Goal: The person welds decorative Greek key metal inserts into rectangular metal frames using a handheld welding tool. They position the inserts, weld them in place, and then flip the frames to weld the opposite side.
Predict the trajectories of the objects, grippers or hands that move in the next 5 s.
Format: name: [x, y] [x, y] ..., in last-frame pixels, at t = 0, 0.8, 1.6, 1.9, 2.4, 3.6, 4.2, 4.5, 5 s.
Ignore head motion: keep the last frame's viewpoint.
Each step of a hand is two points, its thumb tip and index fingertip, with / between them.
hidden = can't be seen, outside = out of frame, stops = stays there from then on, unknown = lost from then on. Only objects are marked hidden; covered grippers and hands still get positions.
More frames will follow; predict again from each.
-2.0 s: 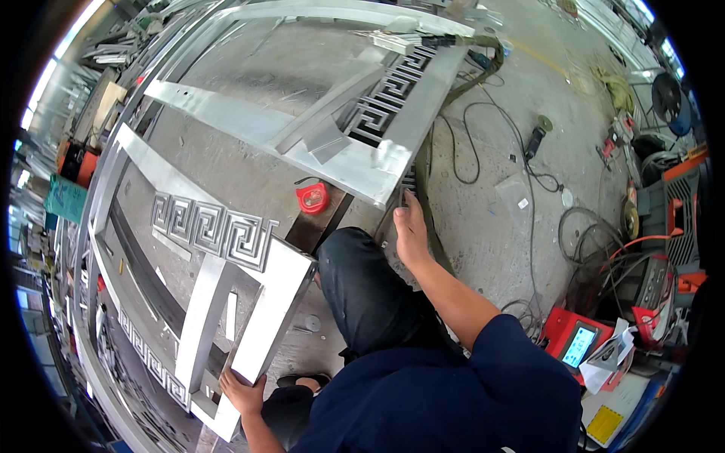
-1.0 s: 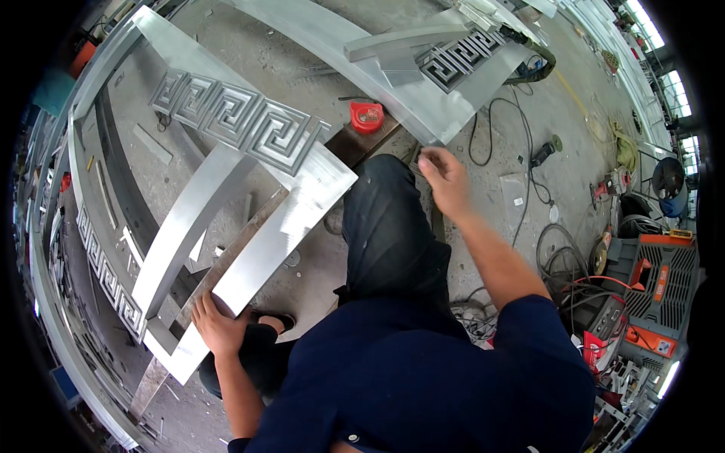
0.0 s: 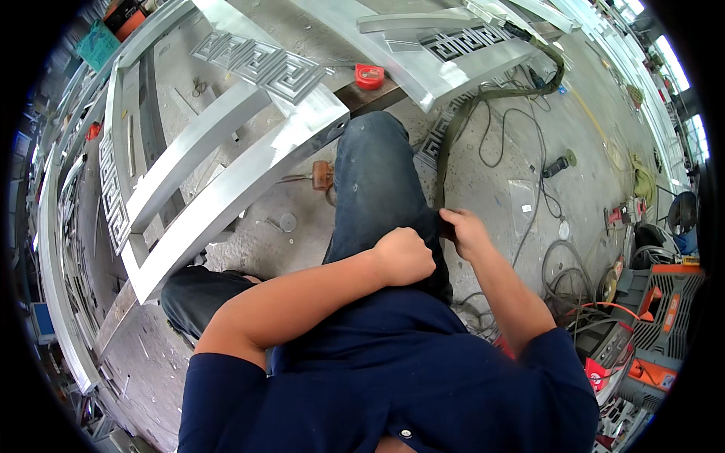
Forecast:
short metal bar: [417, 22] [417, 22] [417, 22] [409, 23] outside [417, 19] stops
small square metal plate: [402, 40] [402, 40] [402, 40] [402, 40] [402, 40] [406, 36] [349, 25] [213, 156] [230, 170]
small square metal plate: hidden hidden hidden hidden hidden hidden hidden [221, 157] [230, 174]
left hand: [417, 274]/[405, 270] [436, 277]/[427, 275] [211, 212]/[197, 209] [213, 215]/[201, 216] [208, 218]/[201, 218] [221, 207]/[211, 207] [222, 202]/[212, 203] [221, 227]/[193, 210] [230, 243]/[199, 220]
right hand: [441, 208]/[434, 211] [433, 221]/[438, 226] [407, 77]/[414, 76] [428, 38]/[432, 19] [442, 22]/[443, 7] [402, 57]/[421, 42] [361, 52]/[363, 28] [244, 164]/[222, 137] [244, 174]/[240, 159]

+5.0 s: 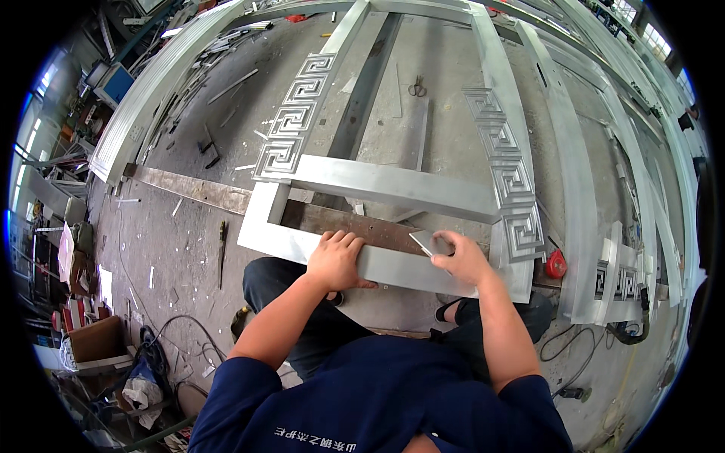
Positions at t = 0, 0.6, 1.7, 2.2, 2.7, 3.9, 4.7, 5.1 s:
short metal bar: [611, 272] [611, 272] [611, 272] [611, 272] [610, 271] [409, 233] [411, 239] [414, 238]
small square metal plate: [426, 242] [395, 227] [432, 241] [432, 244] [427, 249] stops
small square metal plate: [424, 246] [395, 230] [343, 226] [338, 224] [331, 222] [344, 229] stops
left hand: [372, 286]/[361, 241] [366, 276]/[352, 237] [337, 223]/[320, 205] [335, 225]/[324, 205] [330, 215]/[317, 201] [392, 241]/[386, 221] [399, 237]/[387, 222] [397, 226]/[384, 218]
right hand: [434, 261]/[436, 237] [402, 251]/[405, 217] [446, 263]/[433, 232] [457, 259]/[458, 240] [596, 306]/[607, 309] [491, 294]/[495, 289] [501, 293]/[508, 287] [524, 228]/[531, 236]

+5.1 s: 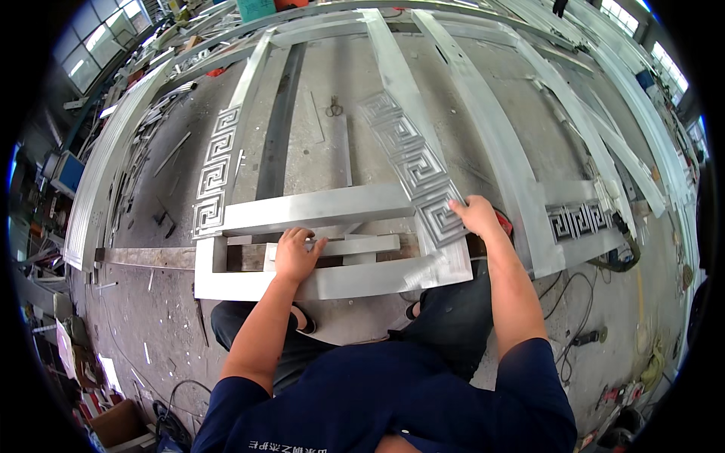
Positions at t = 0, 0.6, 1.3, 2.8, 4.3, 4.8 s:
Greek key metal insert: [415, 168] [371, 164] [376, 280] [322, 243] stops
left hand: [323, 241]/[311, 238] [384, 187]/[355, 183] [290, 315]/[334, 300] [322, 275]/[309, 220] [297, 257]/[282, 241] [297, 258]/[279, 246]
right hand: [450, 202]/[465, 208] [396, 257]/[402, 266] [455, 254]/[460, 221] [434, 223]/[427, 221] [404, 257]/[408, 241] [394, 269]/[406, 238]

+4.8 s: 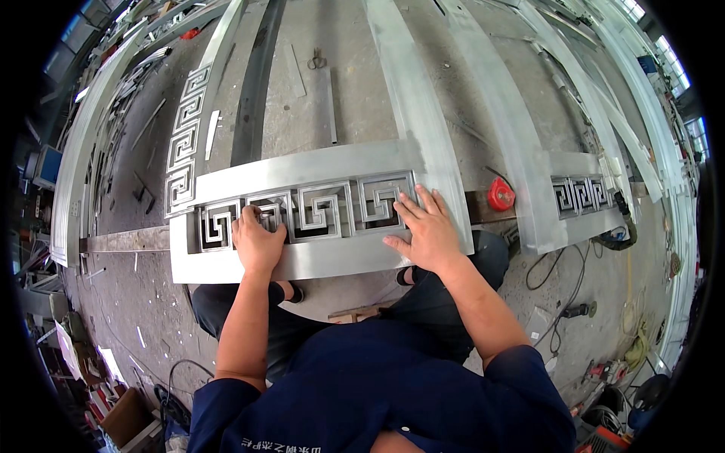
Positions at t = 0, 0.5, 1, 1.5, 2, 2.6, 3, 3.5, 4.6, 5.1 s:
right hand: [387, 238]/[400, 203] [387, 236]/[408, 195] [388, 236]/[408, 196] [426, 212]/[433, 189] [427, 213]/[432, 193] [422, 213]/[429, 190] [419, 207]/[428, 180] [420, 200]/[424, 169] [413, 202]/[424, 166] [414, 205]/[422, 171]

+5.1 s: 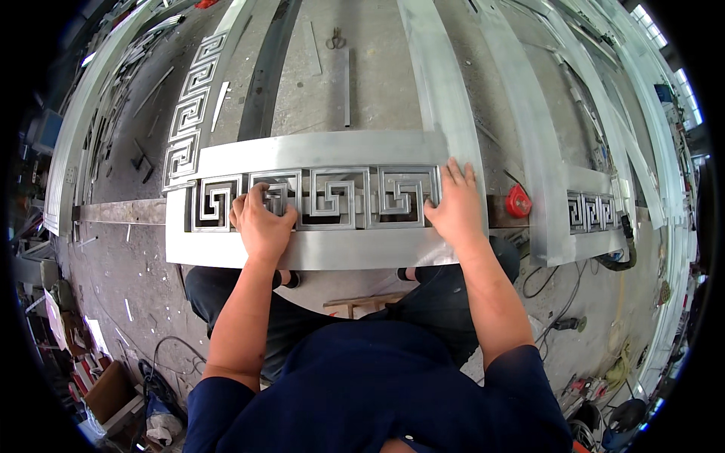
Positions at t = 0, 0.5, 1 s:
right hand: [433, 202]/[445, 167] [436, 202]/[435, 165] [444, 191]/[471, 151]

